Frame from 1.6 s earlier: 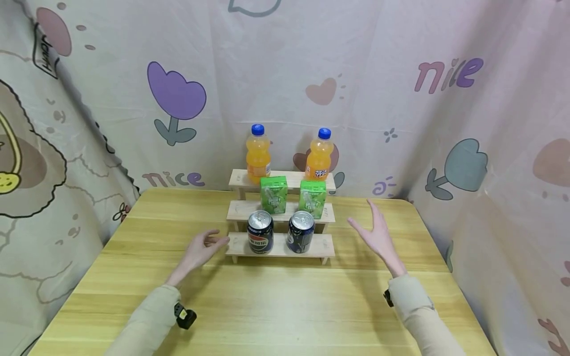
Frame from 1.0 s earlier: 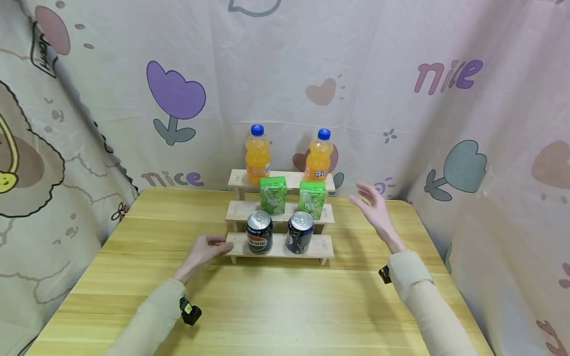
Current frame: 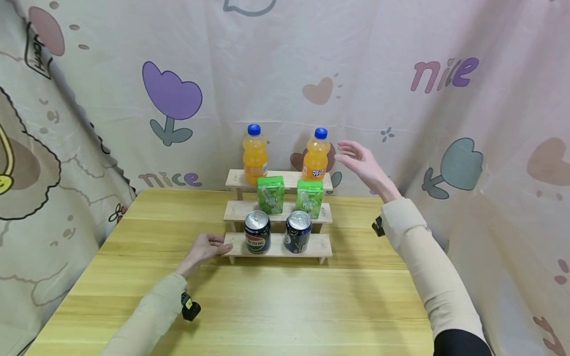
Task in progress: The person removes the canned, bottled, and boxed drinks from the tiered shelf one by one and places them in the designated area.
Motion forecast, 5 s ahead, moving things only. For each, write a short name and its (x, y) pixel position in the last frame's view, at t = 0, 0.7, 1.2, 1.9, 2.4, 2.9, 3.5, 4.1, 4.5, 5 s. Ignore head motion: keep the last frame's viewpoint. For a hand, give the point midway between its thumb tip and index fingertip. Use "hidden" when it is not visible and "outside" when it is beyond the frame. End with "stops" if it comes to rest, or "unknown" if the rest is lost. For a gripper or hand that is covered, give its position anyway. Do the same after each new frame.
orange soda bottle with blue cap: (315, 158) (315, 159) (316, 159) (319, 159) (330, 155) (353, 159) (371, 175) (379, 194) (377, 204) (375, 211)
right hand: (334, 149) (317, 137) (311, 137) (316, 136) (329, 132) (352, 136) (374, 154) (383, 175) (382, 186) (381, 193)

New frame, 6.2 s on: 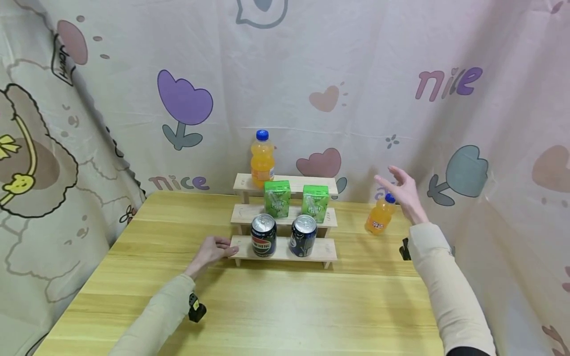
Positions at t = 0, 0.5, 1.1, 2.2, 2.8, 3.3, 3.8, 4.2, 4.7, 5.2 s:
orange soda bottle with blue cap: (262, 161) (262, 161) (262, 161) (262, 161) (262, 161) (263, 161) (263, 161) (270, 154) (302, 146) (337, 148)
right hand: (382, 171) (359, 149) (321, 141) (269, 138) (253, 138) (252, 136) (253, 135) (264, 128) (300, 121) (337, 123)

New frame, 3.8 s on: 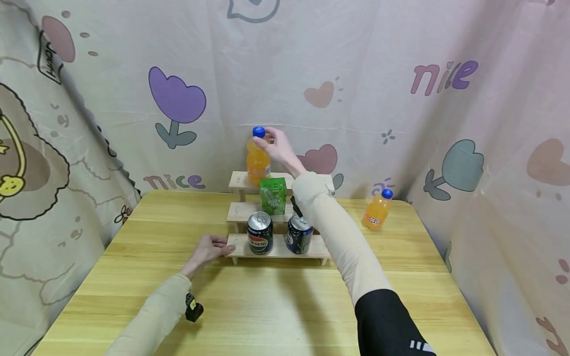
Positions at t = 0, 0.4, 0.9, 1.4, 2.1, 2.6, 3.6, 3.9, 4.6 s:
orange soda bottle with blue cap: (258, 158) (266, 152) (298, 143) (333, 145) (354, 167) (353, 187) (347, 212) stops
right hand: (248, 133) (258, 125) (295, 117) (332, 119) (355, 144) (355, 167) (351, 193) (351, 194) (355, 186)

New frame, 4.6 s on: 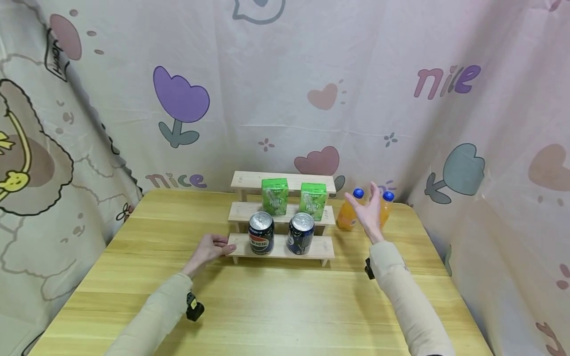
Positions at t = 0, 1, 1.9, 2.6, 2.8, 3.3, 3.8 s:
green drink carton: (313, 200) (313, 200) (312, 201) (321, 202) (329, 204) (354, 213) (374, 222)
right hand: (356, 188) (323, 188) (311, 191) (322, 191) (330, 193) (359, 204) (378, 213)

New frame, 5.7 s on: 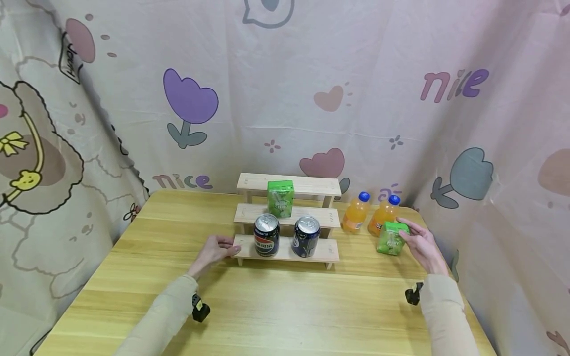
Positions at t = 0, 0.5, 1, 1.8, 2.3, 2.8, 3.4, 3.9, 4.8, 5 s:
right hand: (396, 226) (398, 225) (401, 222) (400, 202) (368, 193) (330, 187) (295, 184) (278, 185) (277, 186) (282, 184)

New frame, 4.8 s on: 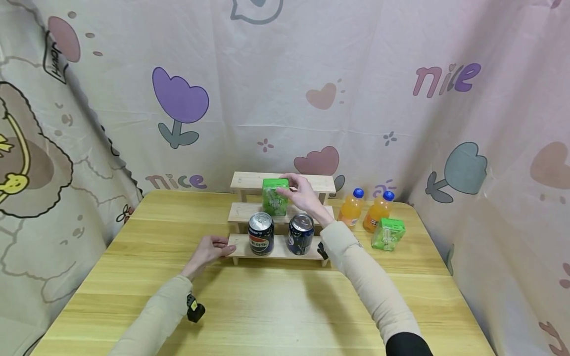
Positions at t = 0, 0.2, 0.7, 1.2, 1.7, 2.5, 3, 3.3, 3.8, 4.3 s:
green drink carton: (275, 197) (278, 194) (291, 187) (309, 188) (343, 195) (354, 215) (352, 227) stops
right hand: (271, 185) (275, 182) (294, 178) (315, 180) (350, 188) (357, 207) (352, 217) (351, 219) (355, 221) (357, 219)

